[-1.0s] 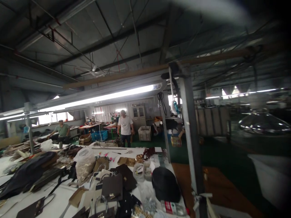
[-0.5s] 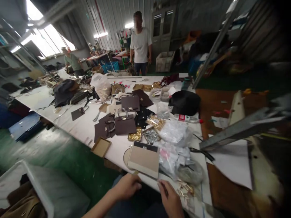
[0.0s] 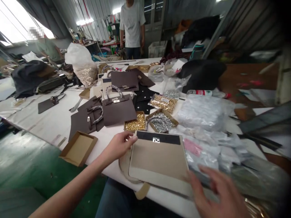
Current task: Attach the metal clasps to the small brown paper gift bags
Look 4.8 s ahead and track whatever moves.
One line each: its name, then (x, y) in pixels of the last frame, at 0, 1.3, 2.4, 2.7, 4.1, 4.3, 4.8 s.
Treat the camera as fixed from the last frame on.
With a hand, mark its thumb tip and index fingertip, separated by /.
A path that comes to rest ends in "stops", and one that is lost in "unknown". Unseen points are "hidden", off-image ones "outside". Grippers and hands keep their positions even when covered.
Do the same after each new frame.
brown handbag panel with beige back and handle: (159, 161) outside (136, 172) (133, 175) (127, 180) stops
strip of beige tape: (143, 191) (143, 191) (143, 191) (143, 191) outside outside outside
left hand: (135, 135)/(135, 138) outside (121, 149)/(113, 153) (119, 163)/(117, 152) outside outside outside

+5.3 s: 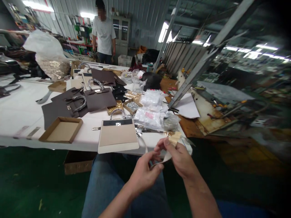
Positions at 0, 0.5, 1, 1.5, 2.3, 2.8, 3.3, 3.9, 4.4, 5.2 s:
brown handbag panel with beige back and handle: (118, 135) (118, 135) (118, 135) (118, 135) (118, 135) (115, 140) stops
strip of beige tape: (171, 145) (168, 145) (152, 155) (139, 149) (118, 160) (116, 144) (110, 146) (111, 143) (112, 142) (112, 139)
left hand: (163, 165)/(163, 157) (158, 159)/(157, 169) (152, 159)/(154, 165) (136, 157)/(145, 159) (103, 144)/(112, 147) (113, 135)/(114, 143) (110, 127)/(106, 130) (112, 120)/(104, 126) stops
right hand: (166, 140)/(159, 145) (169, 146)/(157, 145) (153, 159)/(152, 152) (139, 154)/(137, 157) (127, 132)/(129, 125) (117, 127)/(118, 126) (115, 124)/(118, 122) (117, 124)/(119, 119) (116, 125)/(118, 121) (113, 125)/(115, 125)

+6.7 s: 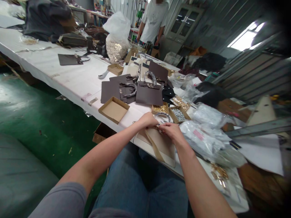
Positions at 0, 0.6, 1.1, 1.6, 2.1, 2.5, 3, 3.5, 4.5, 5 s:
brown handbag panel with beige back and handle: (156, 144) (156, 141) (155, 138) (163, 138) (167, 143) (168, 142) (197, 134) (172, 147) (156, 150) (152, 147)
strip of beige tape: (154, 144) (169, 116) (160, 183) hidden hidden hidden hidden hidden hidden hidden
left hand: (158, 125)/(156, 125) (163, 116)/(162, 130) (149, 166)/(149, 162) (170, 141)/(169, 129) (167, 139)/(167, 127) (162, 175)/(174, 144) (185, 169)/(193, 140) (161, 151)/(152, 150) (143, 142)/(141, 136) (142, 136)/(135, 133)

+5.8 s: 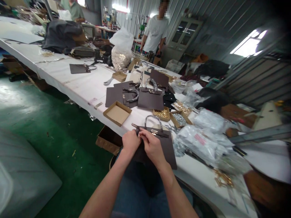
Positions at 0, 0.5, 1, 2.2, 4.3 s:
left hand: (140, 132)/(135, 134) (144, 127)/(139, 135) (141, 129)/(143, 136) (138, 131)/(141, 139) unknown
right hand: (143, 136)/(139, 135) (149, 134)/(149, 131) (151, 135)/(150, 132) (147, 137)/(145, 136) unknown

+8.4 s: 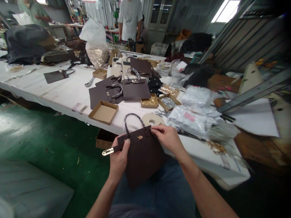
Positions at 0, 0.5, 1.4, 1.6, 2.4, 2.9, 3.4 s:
brown handbag panel with beige back and handle: (142, 156) (142, 154) (144, 153) (144, 151) (142, 149) (141, 147) (139, 147)
left hand: (128, 140)/(127, 136) (128, 138)/(127, 135) (127, 135)/(125, 135) stops

